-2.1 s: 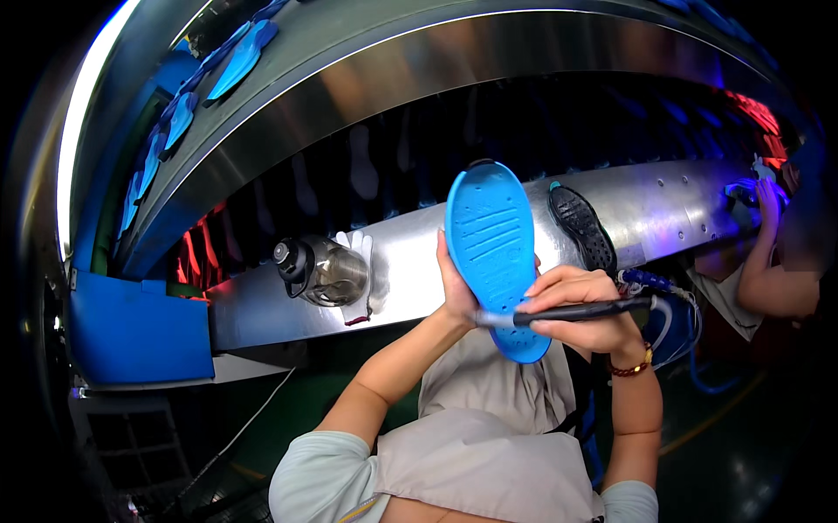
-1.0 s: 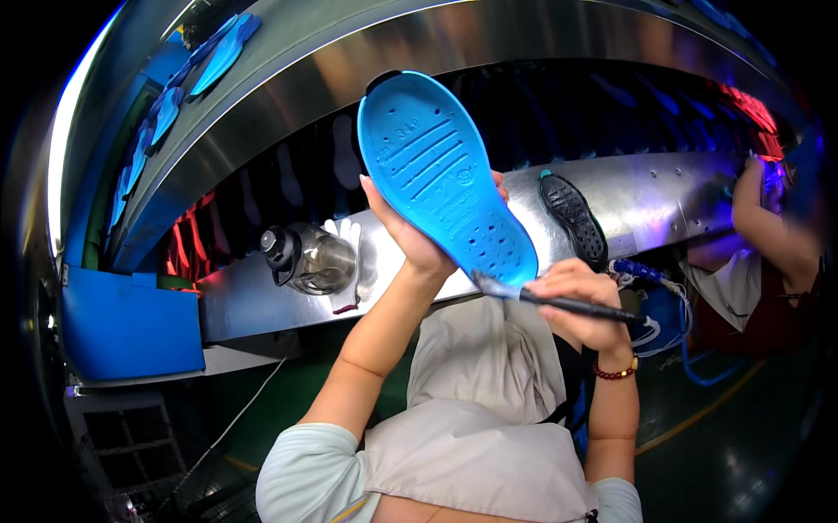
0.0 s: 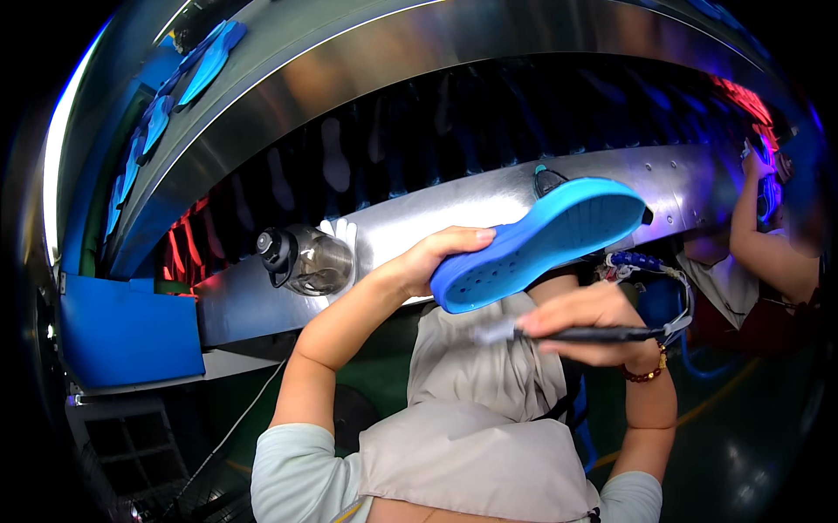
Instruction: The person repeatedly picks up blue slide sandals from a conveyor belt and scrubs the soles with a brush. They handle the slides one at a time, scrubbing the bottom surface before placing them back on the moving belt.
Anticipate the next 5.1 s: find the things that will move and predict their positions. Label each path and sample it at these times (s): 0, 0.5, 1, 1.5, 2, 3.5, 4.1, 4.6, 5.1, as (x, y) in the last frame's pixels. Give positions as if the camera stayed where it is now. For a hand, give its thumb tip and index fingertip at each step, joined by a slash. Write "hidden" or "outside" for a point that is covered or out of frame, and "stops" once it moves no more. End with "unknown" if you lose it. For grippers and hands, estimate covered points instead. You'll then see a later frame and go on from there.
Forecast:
black-handled brush with hose: (570, 333) (584, 330) (578, 293) (565, 333) (567, 326) (570, 296) (577, 349) (605, 316) (619, 229)
blue slide sandal sole: (537, 246) (517, 273) (475, 240) (481, 247) (478, 223) (520, 173) (552, 283) (533, 281) (528, 260)
left hand: (490, 229)/(520, 242) (482, 243)/(502, 258) (418, 186)/(500, 195) (429, 206)/(507, 208) (409, 185)/(499, 173) (455, 197)/(504, 181) (524, 248)/(541, 263) (515, 253)/(518, 268) (495, 244)/(526, 250)
right hand: (542, 335)/(535, 317) (564, 333)/(554, 320) (563, 301)/(562, 281) (540, 321)/(540, 307) (552, 327)/(550, 311) (557, 310)/(554, 289) (558, 352)/(549, 340) (592, 323)/(581, 304) (603, 233)/(599, 223)

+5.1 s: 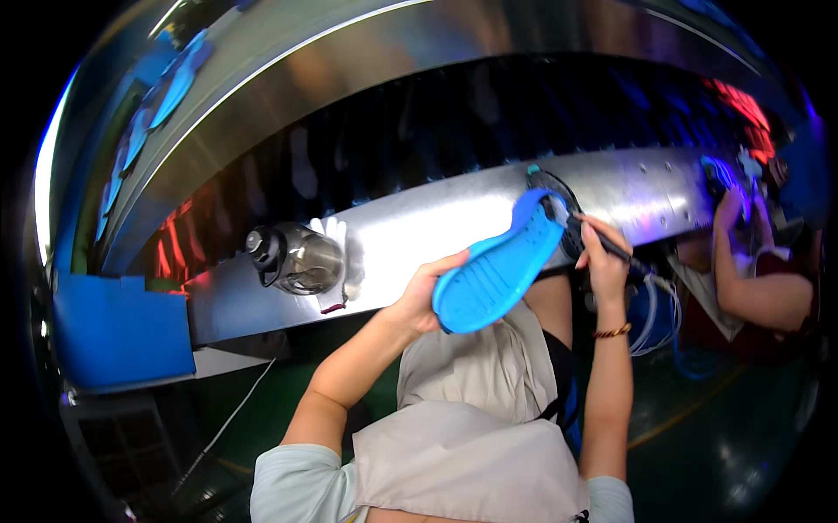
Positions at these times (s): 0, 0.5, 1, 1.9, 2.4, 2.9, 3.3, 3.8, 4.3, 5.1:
black-handled brush with hose: (592, 233) (580, 285) (568, 280) (602, 280) (562, 262) (543, 248) (561, 293) (572, 284) (576, 291) (573, 305)
blue slide sandal sole: (500, 264) (278, 16) (227, 37) stops
blue slide sandal sole: hidden hidden outside (389, 59) (489, 260) (510, 258) (486, 243) (506, 248) (469, 210) (460, 212)
left hand: (466, 249)/(498, 255) (215, 71)/(272, 28) outside (332, 167)/(382, 133) (433, 226)/(508, 236) (460, 230)/(514, 222) (429, 210)/(505, 214) (439, 205)/(521, 207) (384, 202)/(494, 184) (377, 195)/(483, 173)
right hand: (576, 237)/(572, 227) (590, 285)/(576, 271) (573, 276)/(563, 268) (598, 281)/(593, 265) (560, 268)/(549, 251) (520, 229)/(522, 215) (539, 295)/(535, 278) (544, 288)/(538, 271) (550, 311)/(547, 294) (562, 322)/(557, 304)

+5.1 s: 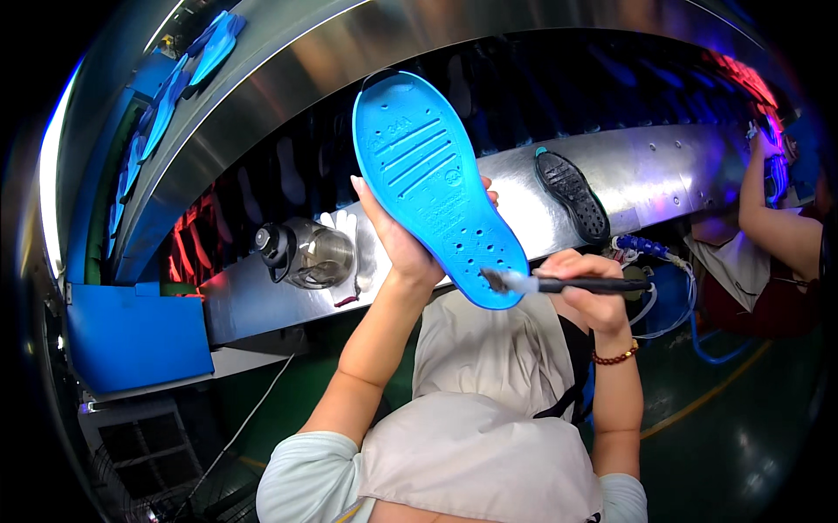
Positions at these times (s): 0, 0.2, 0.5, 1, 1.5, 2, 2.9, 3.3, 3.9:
black-handled brush with hose: (566, 284) (554, 271) (564, 291) (585, 321) (579, 295) (549, 270) (547, 298) (519, 336) (540, 293)
blue slide sandal sole: (439, 194) (469, 167) (538, 205) (522, 278) (495, 262) (497, 266) (429, 217) (467, 191) (481, 171)
left hand: (355, 182)/(460, 154) (412, 217)/(481, 183) (473, 224)/(510, 209) (492, 256)/(510, 269) (438, 236)/(472, 248) (444, 218)/(514, 228) (356, 183)/(446, 164) (422, 213)/(466, 194) (421, 187)/(464, 172)
right hand: (555, 303)/(549, 283) (553, 279)/(545, 261) (544, 314)/(533, 291) (565, 336)/(551, 321) (565, 309)/(555, 293) (532, 277)/(528, 262) (535, 319)/(526, 299) (509, 328)/(508, 306) (523, 310)/(517, 293)

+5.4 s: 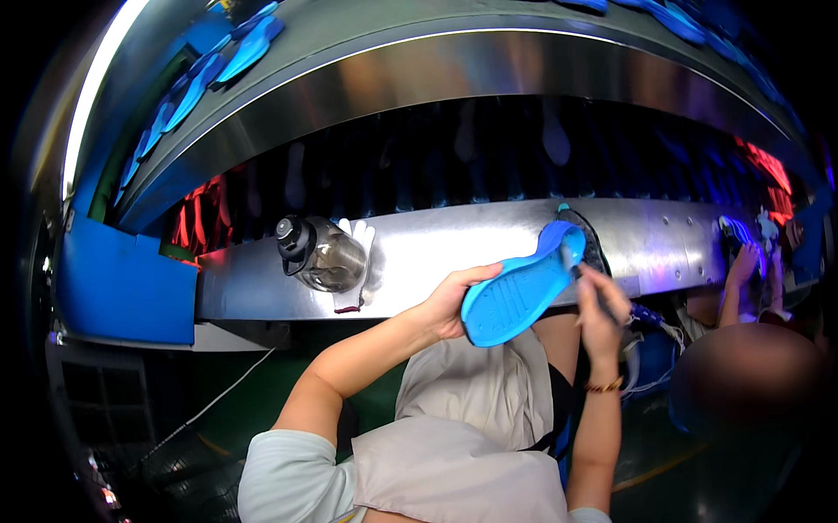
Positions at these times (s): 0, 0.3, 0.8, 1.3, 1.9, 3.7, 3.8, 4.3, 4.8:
black-handled brush with hose: (592, 288) (603, 315) (607, 316) (614, 323) (622, 308) (587, 322) (578, 338) stops
blue slide sandal sole: (524, 285) (454, 106) (334, 9) stops
blue slide sandal sole: hidden hidden outside outside (443, 21) (527, 302) (527, 294) (496, 245) (497, 236)
left hand: (493, 261)/(516, 270) (363, 98)/(438, 84) outside outside (414, 17)/(407, 3) (482, 255)/(554, 270) (476, 250)/(553, 267) (430, 229)/(527, 230) (433, 207)/(530, 214)
right hand: (583, 286)/(580, 276) (611, 320)/(599, 305) (615, 314)/(605, 303) (625, 323)/(616, 314) (615, 306)/(615, 290) (570, 324)/(565, 306) (557, 343)/(554, 324) (565, 345)/(565, 326) (573, 343)/(570, 326)

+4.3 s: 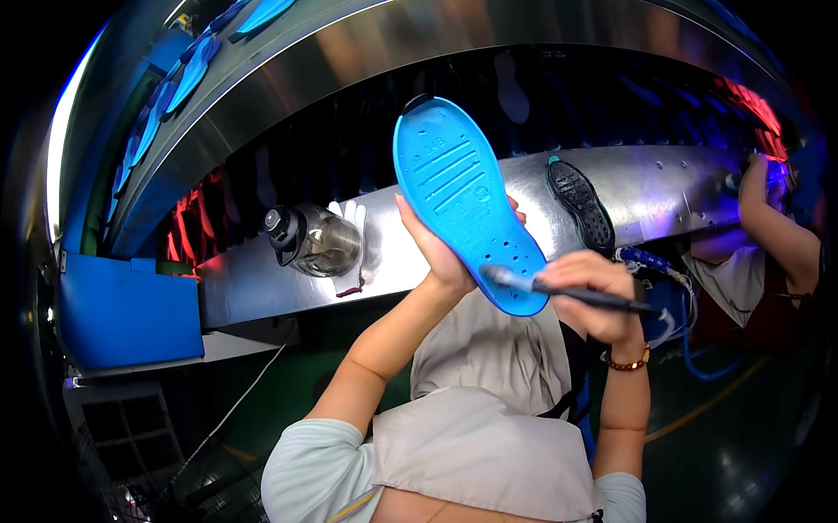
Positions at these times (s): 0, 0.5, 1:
blue slide sandal sole: (467, 207) (466, 196) (553, 235)
left hand: (393, 199)/(496, 184) (389, 175)/(495, 166) (491, 228)/(529, 232)
right hand: (556, 302)/(551, 281) (565, 299)/(559, 282) (557, 324)/(551, 301)

